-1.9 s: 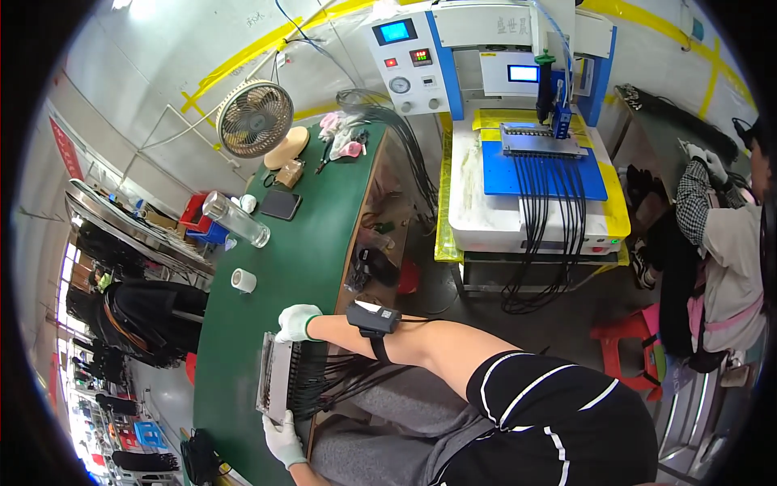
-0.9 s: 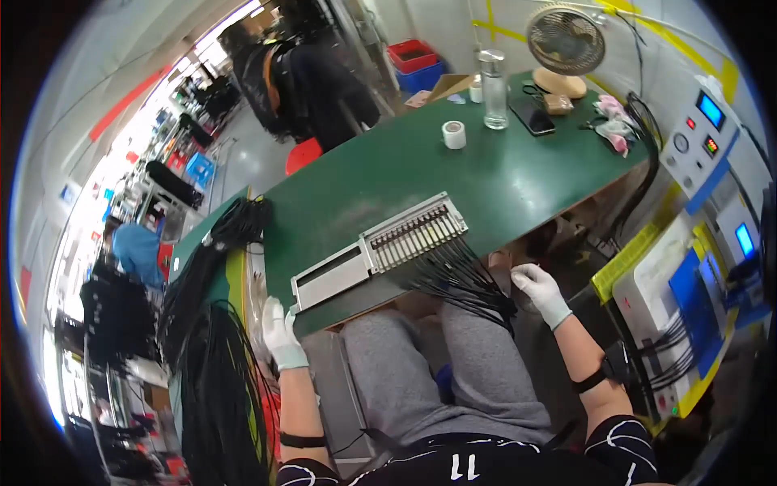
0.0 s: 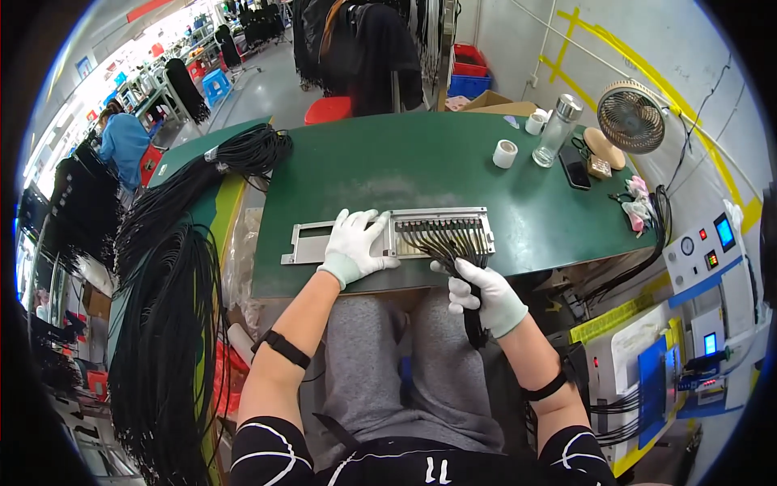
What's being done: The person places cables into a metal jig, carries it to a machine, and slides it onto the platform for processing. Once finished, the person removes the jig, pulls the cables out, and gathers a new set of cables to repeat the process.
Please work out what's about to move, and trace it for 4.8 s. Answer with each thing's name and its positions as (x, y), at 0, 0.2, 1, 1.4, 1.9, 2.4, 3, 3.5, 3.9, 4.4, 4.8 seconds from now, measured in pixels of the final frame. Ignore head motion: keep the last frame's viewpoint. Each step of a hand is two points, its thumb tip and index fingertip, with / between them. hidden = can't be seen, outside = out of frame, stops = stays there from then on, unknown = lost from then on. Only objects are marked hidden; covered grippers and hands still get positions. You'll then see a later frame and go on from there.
hinged metal jig: (398, 238) (401, 239) (405, 229) (447, 231) (398, 245) (398, 245) (398, 245) (398, 245) (390, 244) (397, 242) (390, 243)
bundle of black cables: (467, 292) (460, 309) (487, 352) (460, 354) (460, 348) (394, 324) (385, 145) (399, 159) (404, 149) stops
left hand: (397, 266)/(383, 213) (399, 266)/(388, 215) (402, 289)/(410, 246) (460, 338)/(471, 325) (495, 311)/(483, 344) (222, 218)/(244, 241) (218, 191)/(233, 187) (281, 166)/(288, 180) (321, 252)/(321, 220) (331, 252)/(331, 219) (324, 248)/(324, 218)
right hand: (459, 267)/(436, 271) (451, 311)/(436, 319) (477, 364)/(478, 379) (448, 378)/(439, 367) (444, 373)/(447, 348) (480, 360)/(486, 349) (440, 123)/(439, 120) (457, 189)/(462, 163) (450, 241)/(470, 206) stops

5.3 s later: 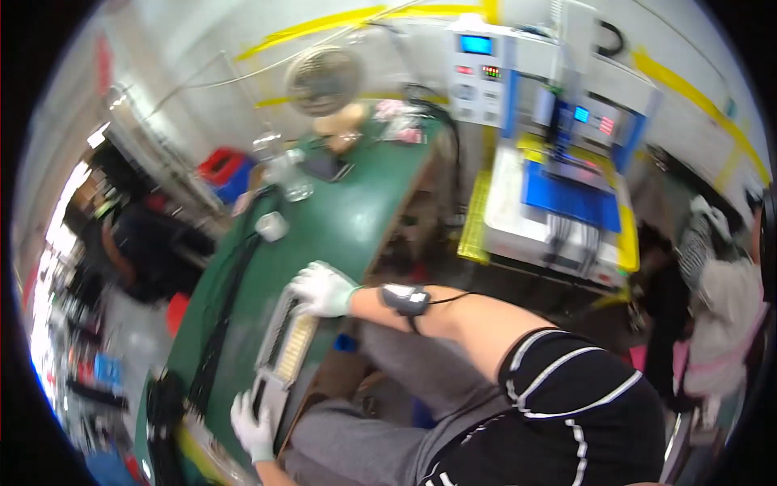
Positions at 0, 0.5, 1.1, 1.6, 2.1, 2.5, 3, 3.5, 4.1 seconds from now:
hinged metal jig: (279, 364) (294, 360) (291, 363) (292, 367) (283, 376) (280, 377) (272, 395) stops
left hand: (268, 409)/(247, 395) (285, 397)/(262, 386) (284, 402)/(261, 389) (277, 404)/(258, 393) (263, 411)/(246, 399) (260, 400)/(249, 399) (287, 426)/(261, 420) outside (206, 485)/outside
right hand: (299, 316)/(297, 294) (325, 311)/(307, 277) (321, 305)/(309, 284) (318, 273)/(316, 260) (336, 237)/(340, 222) (333, 241)/(337, 223) (345, 236)/(344, 214) (359, 212)/(355, 193) (361, 208)/(356, 191)

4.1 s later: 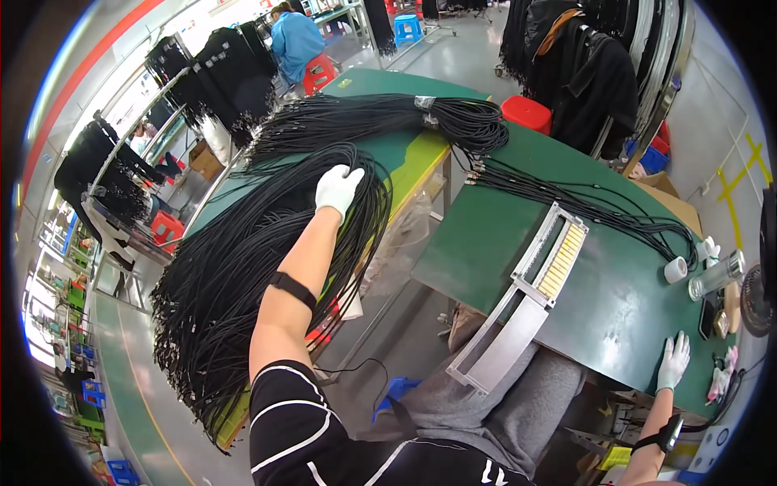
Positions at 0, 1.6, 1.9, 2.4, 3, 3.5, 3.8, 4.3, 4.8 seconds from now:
bundle of black cables: hidden hidden hidden hidden (335, 161) (266, 163) (252, 192) (271, 325) (317, 388)
left hand: (361, 173)/(349, 175) (338, 165)/(345, 168) (337, 168)/(341, 171) (345, 167)/(347, 167) (349, 167)/(343, 162) (282, 123)/(285, 134) (283, 199)/(266, 196) (296, 347)/(285, 340) (313, 359)/(300, 354)
right hand: (670, 343)/(683, 333) (671, 342)/(683, 333) (671, 342)/(682, 333) (672, 341)/(683, 333) (671, 340)/(682, 332) (674, 332)/(682, 325) (640, 297)/(627, 283) (305, 440)/(314, 414) outside/(365, 475)

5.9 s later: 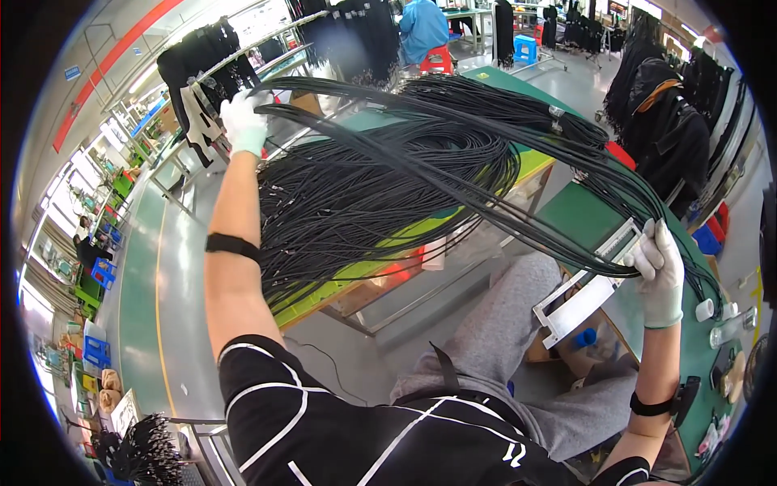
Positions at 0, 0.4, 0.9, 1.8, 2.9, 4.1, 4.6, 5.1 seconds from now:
bundle of black cables: (461, 164) (473, 177) (512, 203) (695, 365) (688, 376) (686, 377) (685, 371) (680, 328)
left hand: (272, 104)/(278, 89) (251, 89)/(257, 77) (265, 99)/(274, 84) (613, 280)/(616, 273) (627, 287)/(625, 276) (624, 282)/(620, 272) (619, 278)/(618, 267) (626, 287)/(628, 280)
right hand: (664, 222)/(646, 229) (638, 241)/(621, 249) (636, 254)/(625, 257) (665, 344)/(685, 332) (658, 334)/(667, 325) (654, 328)/(665, 322) (658, 334)/(667, 324) (644, 321)/(661, 301)

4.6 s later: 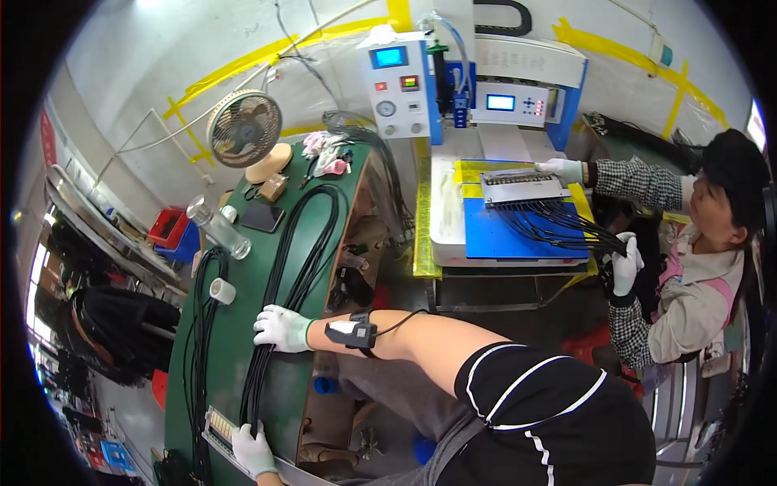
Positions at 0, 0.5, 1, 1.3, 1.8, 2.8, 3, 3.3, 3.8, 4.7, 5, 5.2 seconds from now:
bundle of black cables: (282, 304) (250, 360) (238, 384) (240, 381) (242, 370) (232, 381) (232, 381) (232, 381) (232, 381) (290, 292) (294, 298) (302, 301)
left hand: (258, 424)/(250, 427) (260, 412)/(253, 413) (269, 461)/(234, 460) (260, 456)/(227, 454) (273, 467)/(238, 464) (266, 466)/(267, 469) (259, 478)/(262, 479) (262, 474)/(263, 474) (262, 474)/(262, 469) (283, 463)/(276, 459) (262, 468)/(255, 465) (260, 466)/(253, 462)
right hand: (274, 347)/(259, 342) (273, 380)/(244, 371) (267, 396)/(257, 393) (259, 391)/(247, 385) (253, 408)/(246, 396) (279, 452)/(268, 443) (271, 443)/(266, 437) (272, 436)/(270, 432) (272, 431)/(270, 427) (261, 423)/(256, 415) (263, 439)/(260, 435) (270, 447)/(266, 441)

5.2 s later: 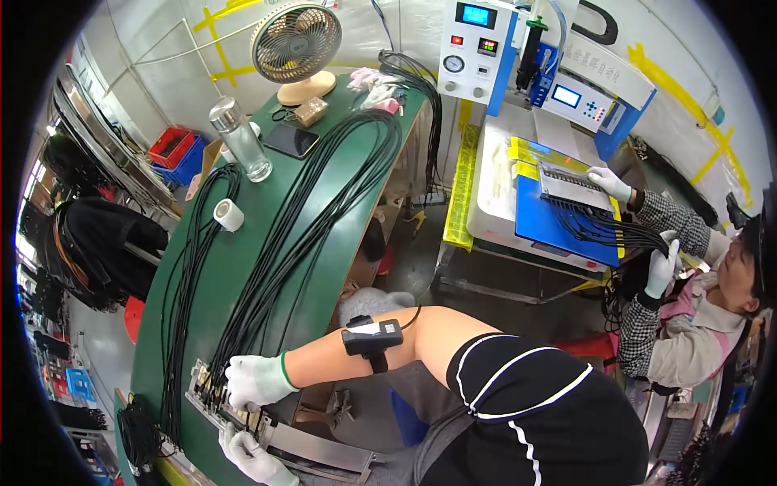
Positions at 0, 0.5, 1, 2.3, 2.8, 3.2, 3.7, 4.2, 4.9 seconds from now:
bundle of black cables: (297, 237) (297, 237) (297, 237) (297, 237) (297, 237) (297, 237) (289, 262) (256, 299) (256, 299)
left hand: (242, 433)/(233, 427) (241, 435)/(229, 428) (240, 440)/(236, 436) (247, 428)/(247, 433) (239, 440)/(231, 435) (235, 440)/(237, 433) (265, 416)/(252, 409) (243, 423)/(242, 429) (233, 432)/(238, 432)
right hand: (253, 410)/(250, 402) (256, 411)/(250, 404) (257, 405)/(255, 399) (257, 412)/(247, 404) (258, 413)/(252, 405) (252, 392)/(251, 385) (246, 381)/(241, 375) (253, 400)/(246, 396) (254, 390)/(251, 383)

